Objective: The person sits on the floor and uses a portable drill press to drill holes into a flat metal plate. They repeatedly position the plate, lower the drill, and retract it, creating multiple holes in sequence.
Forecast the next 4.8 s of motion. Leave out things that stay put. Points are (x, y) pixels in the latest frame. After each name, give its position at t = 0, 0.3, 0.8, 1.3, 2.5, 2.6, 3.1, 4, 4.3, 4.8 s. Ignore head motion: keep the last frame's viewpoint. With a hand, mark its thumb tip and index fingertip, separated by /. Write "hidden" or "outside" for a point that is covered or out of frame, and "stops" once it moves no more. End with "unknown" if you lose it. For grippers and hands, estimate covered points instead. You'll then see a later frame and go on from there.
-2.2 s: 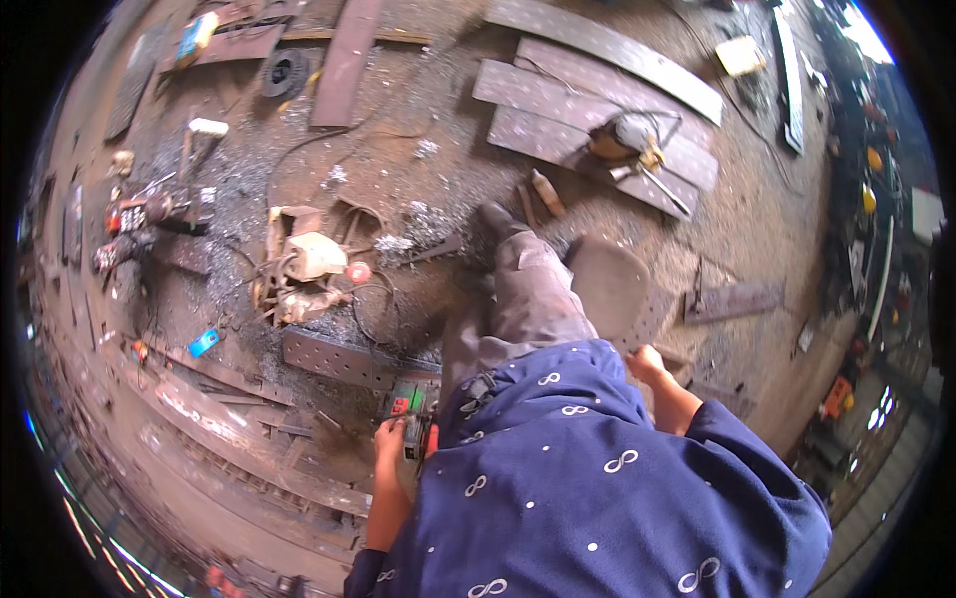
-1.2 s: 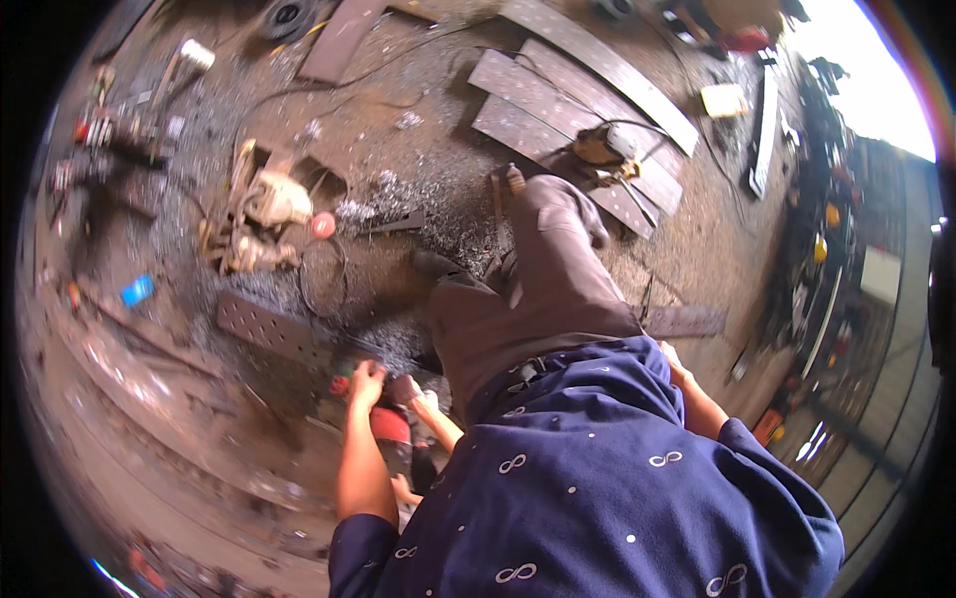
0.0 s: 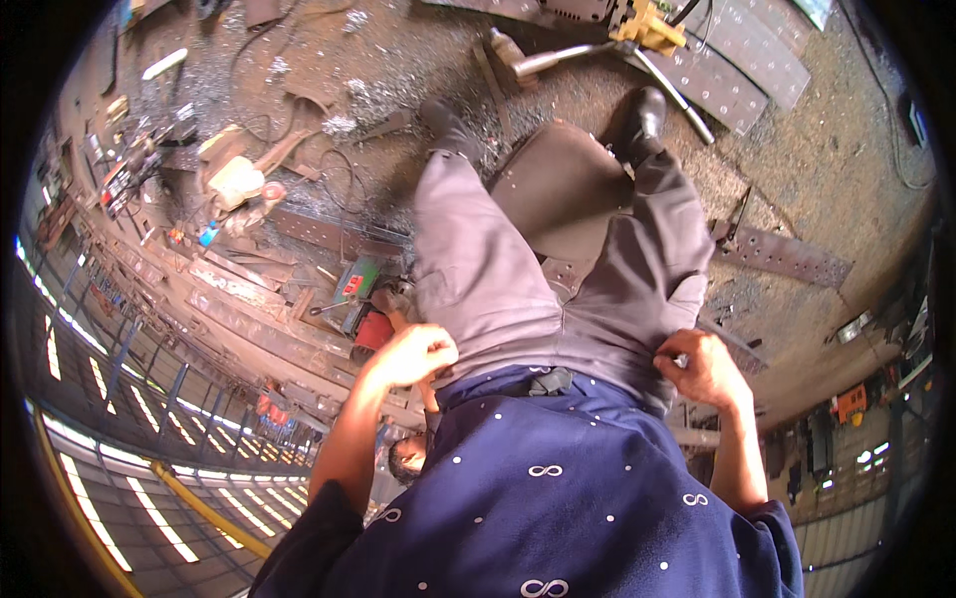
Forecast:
yellow portable magnetic drill press: (635, 18) (635, 18) (635, 18) (635, 18) outside outside outside outside outside outside
brown seat cushion: (557, 191) (555, 176) (553, 199) (533, 216) (538, 163) stops
left hand: (452, 356)/(448, 352) (512, 185)/(499, 149) (522, 194)/(505, 173) (501, 218)/(491, 208) (493, 77)/(485, 66) (494, 82)/(490, 67) (466, 47)/(454, 38) (540, 65)/(520, 52) outside (519, 60)/(506, 63)
right hand: (664, 363)/(664, 354) (598, 165)/(611, 121) (567, 184)/(569, 154) (537, 202)/(539, 185) (547, 91)/(554, 80) (539, 87)/(543, 70) (613, 86)/(614, 76) (747, 104)/(740, 100) (674, 109)/(660, 116) (731, 73)/(718, 74)

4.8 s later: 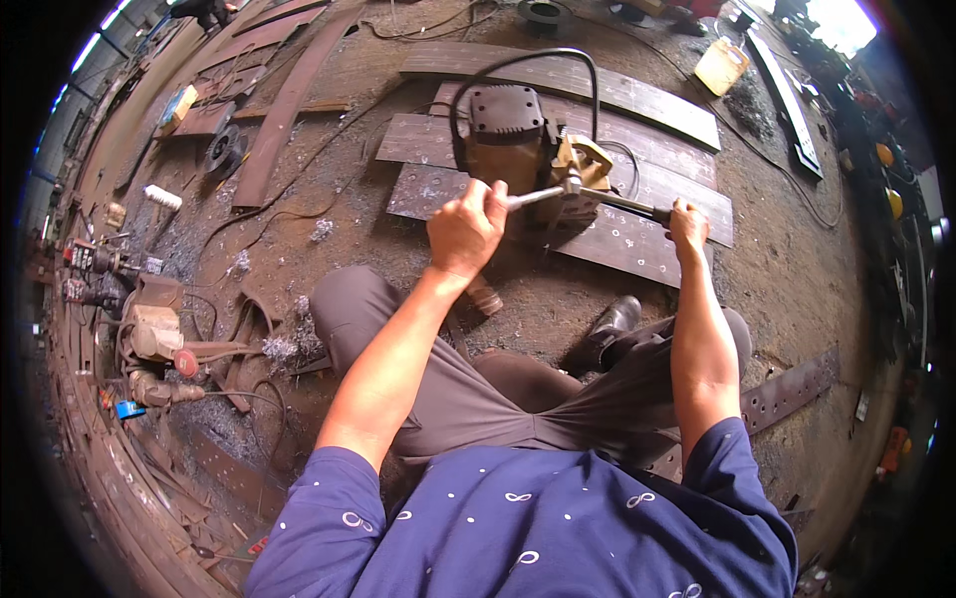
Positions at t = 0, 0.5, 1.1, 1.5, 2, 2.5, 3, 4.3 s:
yellow portable magnetic drill press: (541, 158) (519, 143) (515, 147) (501, 133) (495, 132) (495, 134) (498, 137) (499, 143)
left hand: (498, 187)/(482, 204) (422, 117)/(413, 129) (434, 134)/(426, 152) (412, 119)/(403, 141) (394, 116)/(391, 136) (397, 124)/(396, 143) (396, 129)/(394, 149) (385, 130)/(367, 125)
right hand: (681, 197)/(671, 212) (607, 245)/(599, 262) (628, 214)/(627, 233) (594, 223)/(593, 238) (584, 213)/(582, 228) (592, 203)/(592, 222) (550, 226)/(558, 231) (512, 226)/(520, 225)

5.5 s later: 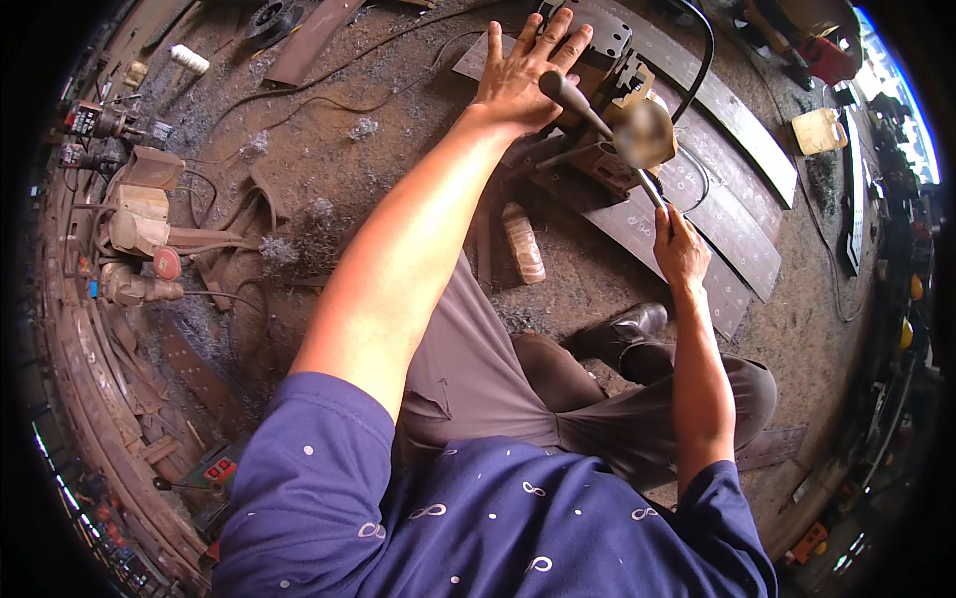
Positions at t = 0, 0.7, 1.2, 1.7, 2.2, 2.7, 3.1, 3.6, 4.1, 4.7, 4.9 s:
left hand: (575, 78)/(583, 26) (577, 84)/(585, 26) (546, 82)/(549, 20) (566, 93)/(551, 102) (570, 70)/(561, 88) (569, 67)/(560, 88) (572, 71)/(562, 89) (569, 70)/(559, 89) (567, 70)/(559, 90) (533, 17)/(506, 32) (544, 17)/(512, 26)
right hand: (661, 214)/(668, 210) (659, 215)/(668, 213) (661, 210)/(670, 224) (661, 211)/(670, 226) (662, 213)/(670, 223) (619, 209)/(647, 182) (621, 192)/(646, 159) (623, 188)/(646, 158) (626, 185)/(645, 159) (570, 232)/(598, 215) (513, 254)/(547, 237)

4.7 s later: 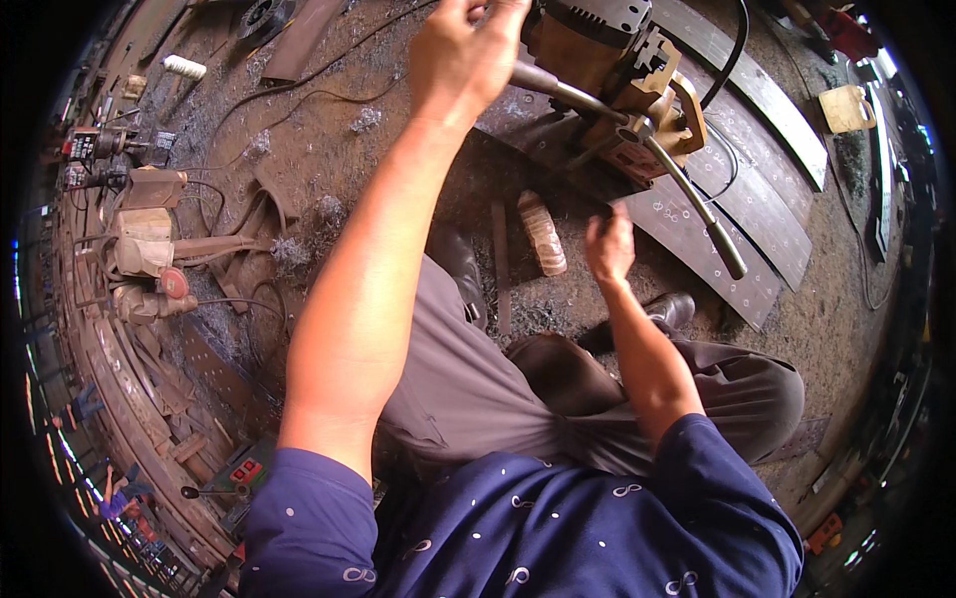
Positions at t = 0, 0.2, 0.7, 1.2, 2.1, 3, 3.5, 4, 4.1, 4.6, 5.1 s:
yellow portable magnetic drill press: (627, 78) (614, 78) (610, 72) (620, 70) (608, 96) (621, 78) (630, 85) (628, 72) (638, 78) (629, 80) (625, 79)
left hand: outside/(491, 11) outside/(498, 4) (529, 9)/(497, 11) (534, 21)/(490, 13) (525, 33)/(502, 33) (508, 44)/(496, 45) (514, 38)/(476, 26) (470, 28)/(442, 28) (463, 25)/(438, 26) (455, 18)/(421, 22) (452, 18)/(415, 21)
right hand: (589, 221)/(618, 202) (529, 245)/(565, 225) (526, 241)/(551, 233) (524, 229)/(548, 231) (565, 260)/(572, 249) (720, 231)/(730, 242) (715, 257)/(734, 251) (697, 257)/(714, 248) (696, 257)/(709, 249) (700, 249)/(694, 239) (675, 250)/(683, 216)

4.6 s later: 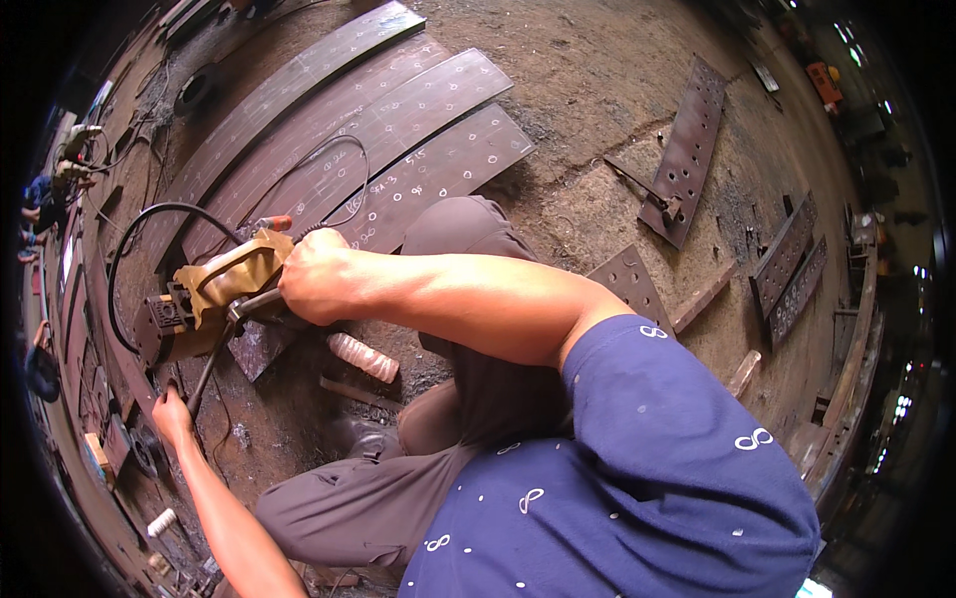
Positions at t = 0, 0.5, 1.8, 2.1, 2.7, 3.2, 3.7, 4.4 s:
yellow portable magnetic drill press: (209, 295) (214, 288) (208, 291) (211, 293) (200, 302) (198, 322) (203, 314) (209, 317)
left hand: (168, 380)/(169, 395) (168, 380)/(168, 397) (171, 382)/(172, 396) (173, 381)/(174, 394) (182, 374)/(185, 387) (186, 382)/(187, 390) (186, 379)/(191, 386) (191, 382)/(196, 385)
right hand: (317, 301)/(318, 293) (325, 314)/(306, 289) (304, 302)/(311, 296) (310, 303)/(315, 294) (323, 306)/(328, 271) (326, 294)/(305, 259) (342, 260)/(310, 228) (347, 247)/(316, 220)

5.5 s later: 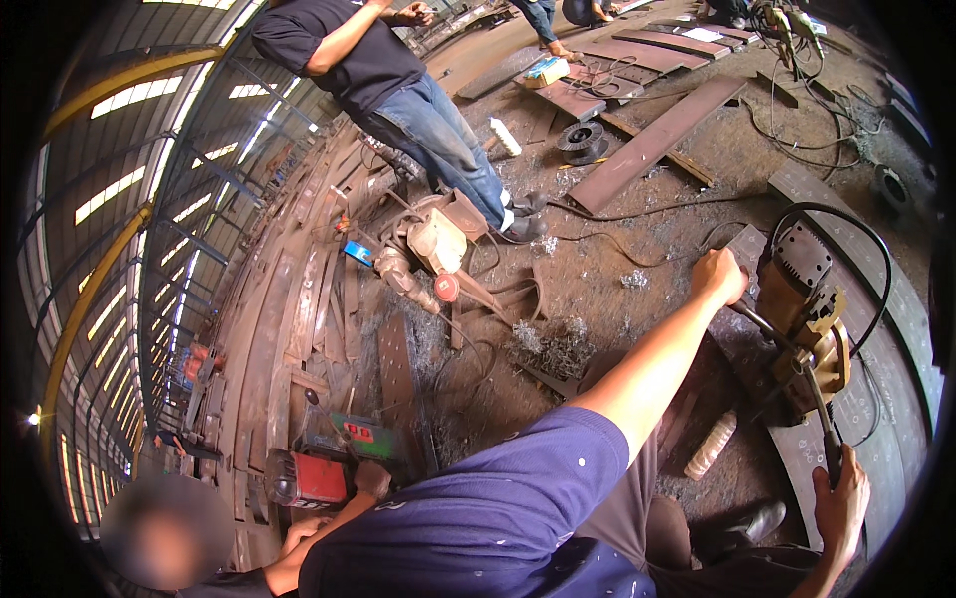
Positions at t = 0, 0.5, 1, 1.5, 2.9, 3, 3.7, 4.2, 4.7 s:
yellow portable magnetic drill press: (804, 317) (804, 322) (806, 318) (806, 318) (793, 300) (795, 299) (814, 321) (793, 316) (808, 320)
left hand: (736, 272)/(727, 275) (740, 272)/(725, 274) (742, 271)/(725, 271) (740, 274)/(724, 273) (724, 256)/(709, 247) (727, 258)/(713, 255) (847, 338)/(854, 342) (778, 479)/(794, 452) (801, 419)/(803, 407)
right hand: (827, 480)/(851, 447) (819, 480)/(846, 447) (821, 478)/(846, 446) (818, 478)/(845, 445) (845, 496)/(867, 471) (860, 495)/(879, 474) (885, 482)/(901, 464) (816, 408)/(837, 364) (813, 463)/(832, 446)

